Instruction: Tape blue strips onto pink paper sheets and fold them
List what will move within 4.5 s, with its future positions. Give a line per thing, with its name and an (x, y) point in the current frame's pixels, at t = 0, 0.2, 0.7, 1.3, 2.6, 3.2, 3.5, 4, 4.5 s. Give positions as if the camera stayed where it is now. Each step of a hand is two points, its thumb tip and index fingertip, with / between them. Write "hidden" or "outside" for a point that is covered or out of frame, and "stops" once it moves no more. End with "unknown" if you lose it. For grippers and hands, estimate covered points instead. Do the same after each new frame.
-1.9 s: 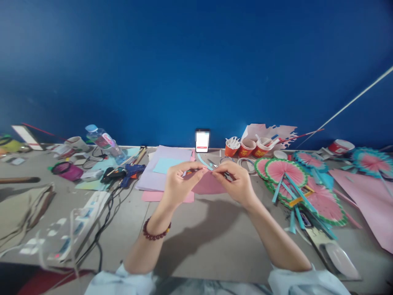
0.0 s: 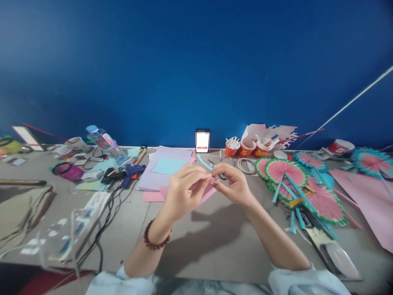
pink paper sheet with blue strips: (207, 190) (208, 188) (207, 189) (208, 189) (212, 163) (204, 176) (207, 178) (211, 181) (211, 188)
left hand: (209, 179)/(211, 183) (212, 179)/(213, 181) (210, 178)/(213, 179) (206, 172)/(209, 175) (203, 178)/(208, 180) (196, 169)/(201, 171) (195, 167)/(203, 167) (202, 201)/(208, 199) (205, 209)/(208, 208)
right hand: (212, 180)/(212, 179) (214, 178)/(214, 180) (213, 176)/(213, 179) (213, 173)/(212, 177) (221, 163)/(219, 161) (223, 171)/(222, 172) (228, 166)/(224, 168) (233, 200)/(226, 198) (227, 205)/(224, 206)

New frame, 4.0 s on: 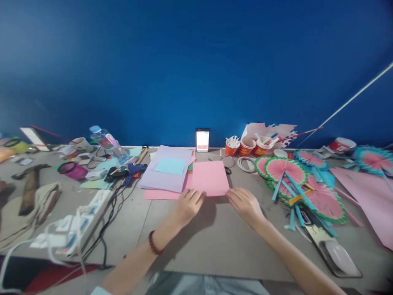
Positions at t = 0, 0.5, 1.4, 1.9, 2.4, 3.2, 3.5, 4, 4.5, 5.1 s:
pink paper sheet with blue strips: (209, 178) (210, 185) (210, 184) (210, 183) (210, 183) (211, 184) (211, 184) (211, 183) (210, 175) (210, 166)
left hand: (201, 197)/(207, 195) (204, 205)/(207, 204) (210, 197)/(211, 198) (208, 199)/(208, 197) (200, 197)/(202, 199) (202, 198)/(202, 202) (201, 197)/(204, 198) (213, 201)/(213, 200) (220, 187)/(221, 186) (211, 166)/(215, 166)
right hand: (231, 196)/(224, 195) (226, 202)/(223, 203) (226, 195)/(224, 198) (227, 196)/(224, 198) (226, 197)/(224, 198) (227, 198)/(225, 199) (226, 198)/(224, 199) (226, 199)/(225, 199) (226, 185)/(222, 186) (217, 165)/(216, 163)

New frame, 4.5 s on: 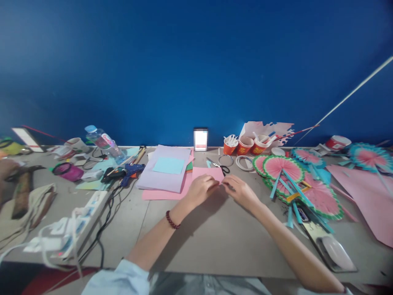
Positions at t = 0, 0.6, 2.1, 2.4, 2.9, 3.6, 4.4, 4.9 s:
pink paper sheet with blue strips: (208, 175) (208, 165) (212, 170) (211, 174) (209, 176) stops
left hand: (218, 186)/(219, 185) (208, 165)/(213, 165) (211, 170)/(213, 172) (211, 170)/(213, 173) (210, 168)/(213, 170) (209, 167)/(211, 167) (212, 170)/(214, 171) (208, 168)/(210, 170)
right hand: (225, 184)/(220, 185) (215, 164)/(214, 162) (215, 169)/(214, 167) (216, 169)/(214, 168) (217, 167)/(215, 165) (220, 163)/(219, 165) (215, 169)/(215, 169) (216, 168)/(215, 168)

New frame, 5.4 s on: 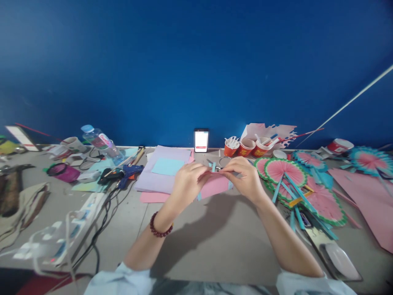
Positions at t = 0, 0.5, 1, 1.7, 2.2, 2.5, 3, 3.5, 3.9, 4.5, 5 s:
pink paper sheet with blue strips: (214, 184) (213, 183) (216, 184) (215, 185) (216, 186) (215, 185) (215, 186) (215, 191) (218, 195) (213, 197) (211, 192)
left hand: (212, 174)/(213, 173) (213, 174)/(211, 178) (210, 173)/(212, 173) (215, 176)/(215, 172) (210, 173)/(209, 173) (209, 173)/(209, 175) (211, 173)/(211, 175) (214, 175)/(214, 179) (215, 173)/(215, 177) (208, 167)/(204, 174) (202, 164)/(199, 169)

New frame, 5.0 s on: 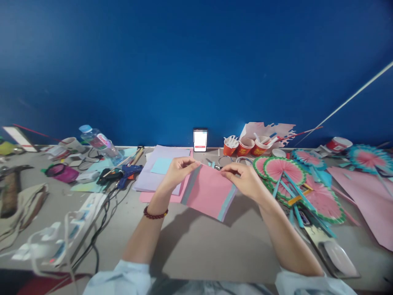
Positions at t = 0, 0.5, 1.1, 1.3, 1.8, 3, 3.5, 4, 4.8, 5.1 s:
pink paper sheet with blue strips: (209, 191) (206, 178) (213, 164) (213, 168) (210, 174) (207, 186) stops
left hand: (201, 163)/(198, 169) (198, 160)/(196, 156) (217, 177)/(219, 161) (210, 173)/(218, 163) (206, 171)/(213, 169) (199, 207)/(201, 209) (201, 201)/(205, 203) (203, 204)/(211, 203) (202, 200)/(203, 200) (200, 198)/(203, 198)
right hand: (222, 172)/(220, 174) (222, 168)/(217, 165) (218, 166)/(215, 161) (219, 167)/(216, 158) (228, 166)/(225, 167) (227, 201)/(223, 201) (225, 195)/(224, 199) (225, 199)/(222, 201) (224, 194)/(223, 197) (224, 194)/(222, 196)

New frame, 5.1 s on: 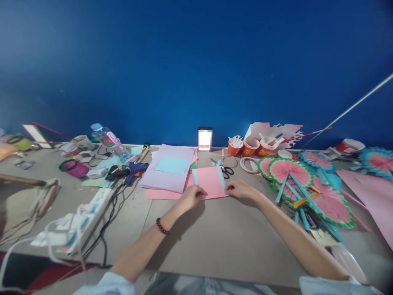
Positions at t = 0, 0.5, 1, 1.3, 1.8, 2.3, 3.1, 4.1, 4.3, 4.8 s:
pink paper sheet with blue strips: (209, 183) (209, 182) (210, 183) (209, 182) (210, 182) (210, 182) (210, 182) (210, 180) (209, 176) (192, 148)
left hand: (204, 196)/(207, 196) (204, 195)/(206, 196) (202, 198)/(202, 197) (199, 195)/(201, 196) (199, 195)/(201, 195) (201, 195)/(201, 196) (199, 195)/(206, 196) (205, 191)/(206, 192) (202, 184)/(205, 185) (217, 166)/(219, 163)
right hand: (227, 193)/(226, 195) (228, 192)/(226, 195) (227, 192)/(226, 195) (227, 192)/(226, 195) (227, 192)/(226, 195) (227, 192)/(226, 194) (227, 193)/(226, 193) (229, 192)/(225, 193) (229, 184)/(226, 186) (221, 162)/(219, 165)

